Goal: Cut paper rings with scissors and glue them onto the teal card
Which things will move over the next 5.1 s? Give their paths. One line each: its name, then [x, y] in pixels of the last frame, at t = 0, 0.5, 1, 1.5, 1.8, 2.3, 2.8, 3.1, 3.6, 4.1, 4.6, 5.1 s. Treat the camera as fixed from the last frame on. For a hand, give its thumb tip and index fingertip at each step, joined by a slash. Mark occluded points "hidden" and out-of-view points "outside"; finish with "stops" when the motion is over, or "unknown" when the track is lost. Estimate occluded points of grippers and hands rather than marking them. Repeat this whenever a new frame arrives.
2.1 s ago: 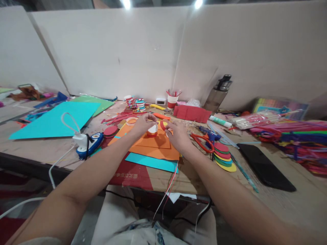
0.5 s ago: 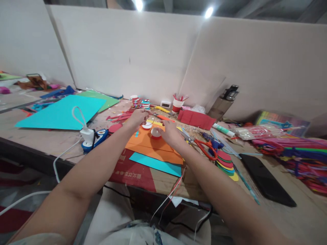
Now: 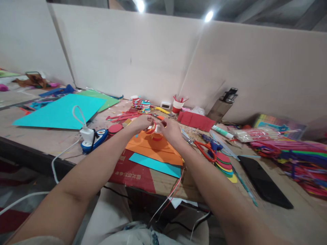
white and red paper ring: hidden hidden [165, 128] [168, 126] [168, 126] [166, 127] [165, 130] [165, 129] [176, 140] [174, 138] [169, 129] [165, 121]
left hand: [153, 125]/[154, 124] [146, 118]/[148, 116] [147, 121]/[149, 119] [155, 130]/[158, 130] [153, 127]/[156, 126] [158, 127]/[158, 125] [155, 128]/[155, 129] [156, 127]/[154, 129] [156, 125]/[155, 128] [165, 124]/[162, 129] [173, 126]/[171, 130] [163, 117]/[160, 121]
right hand: [160, 124]/[159, 125] [156, 137]/[155, 139] [160, 128]/[162, 129] [165, 127]/[164, 128] [165, 125]/[163, 127] [159, 129]/[160, 129] [161, 130]/[162, 131] [160, 131]/[161, 130] [172, 121]/[169, 122] [178, 140]/[177, 143] [172, 137]/[170, 140] [178, 193]/[170, 185]

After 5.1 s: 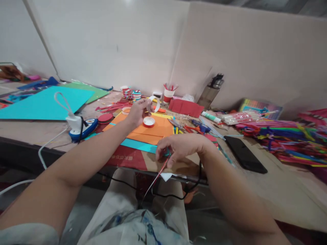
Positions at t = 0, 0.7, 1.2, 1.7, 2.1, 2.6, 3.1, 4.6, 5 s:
yellow and red handled scissors: [181, 129] [181, 129] [181, 129] [183, 125] [190, 109] [181, 112] [186, 115] [182, 116] [170, 115]
white and red paper ring: [154, 104] [157, 107] [160, 109] [160, 110] [162, 111] [163, 117] [166, 116] [167, 117] [162, 116]
left hand: [153, 100]/[150, 105] [156, 100]/[154, 107] [159, 109]/[157, 112] [158, 109]/[155, 115] [161, 108]/[159, 116] [161, 107]/[159, 115] [161, 106]/[161, 113] [167, 116]/[166, 119] [164, 112]/[160, 117]
right hand: [168, 167]/[161, 161] [158, 153]/[151, 146] [187, 117]/[188, 120] [184, 132]/[184, 124] [179, 112]/[181, 104] [168, 118]/[172, 110] [173, 117]/[176, 110] [168, 120]/[172, 110] [170, 126]/[166, 114]

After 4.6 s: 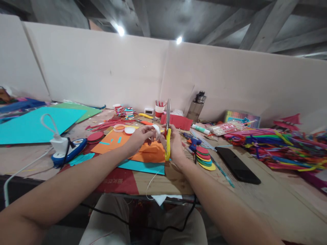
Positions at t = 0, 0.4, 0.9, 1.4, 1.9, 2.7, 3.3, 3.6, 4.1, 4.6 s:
yellow and red handled scissors: [168, 132] [157, 131] [155, 134] stops
white and red paper ring: [156, 132] [151, 131] [144, 126] stops
left hand: [157, 131]/[155, 135] [153, 128]/[150, 132] [144, 122]/[143, 123] [145, 123]/[144, 123] [146, 125]/[144, 124] [148, 127]/[146, 124] [148, 127]/[145, 124] [147, 127]/[145, 124] [147, 127]/[145, 124] [151, 128]/[147, 126]
right hand: [157, 135]/[160, 126] [161, 141]/[156, 129] [159, 141]/[158, 131] stops

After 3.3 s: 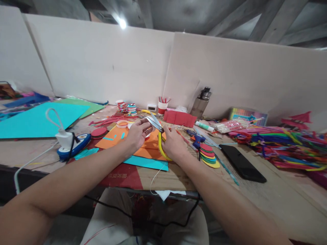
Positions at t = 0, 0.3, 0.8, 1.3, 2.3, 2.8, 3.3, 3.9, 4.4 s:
left hand: [152, 124]/[149, 120] [151, 124]/[149, 120] [151, 123]/[149, 120] [155, 124]/[151, 122] [156, 126]/[154, 122] [157, 126]/[155, 123] [156, 125]/[154, 123] [158, 127]/[156, 124] [157, 127]/[156, 124]

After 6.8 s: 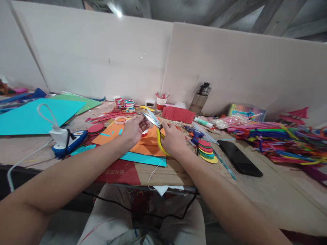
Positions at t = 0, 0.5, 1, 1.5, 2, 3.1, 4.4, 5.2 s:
white and red paper ring: [147, 120] [146, 118] [144, 118] [143, 117] [143, 117] [143, 115] stops

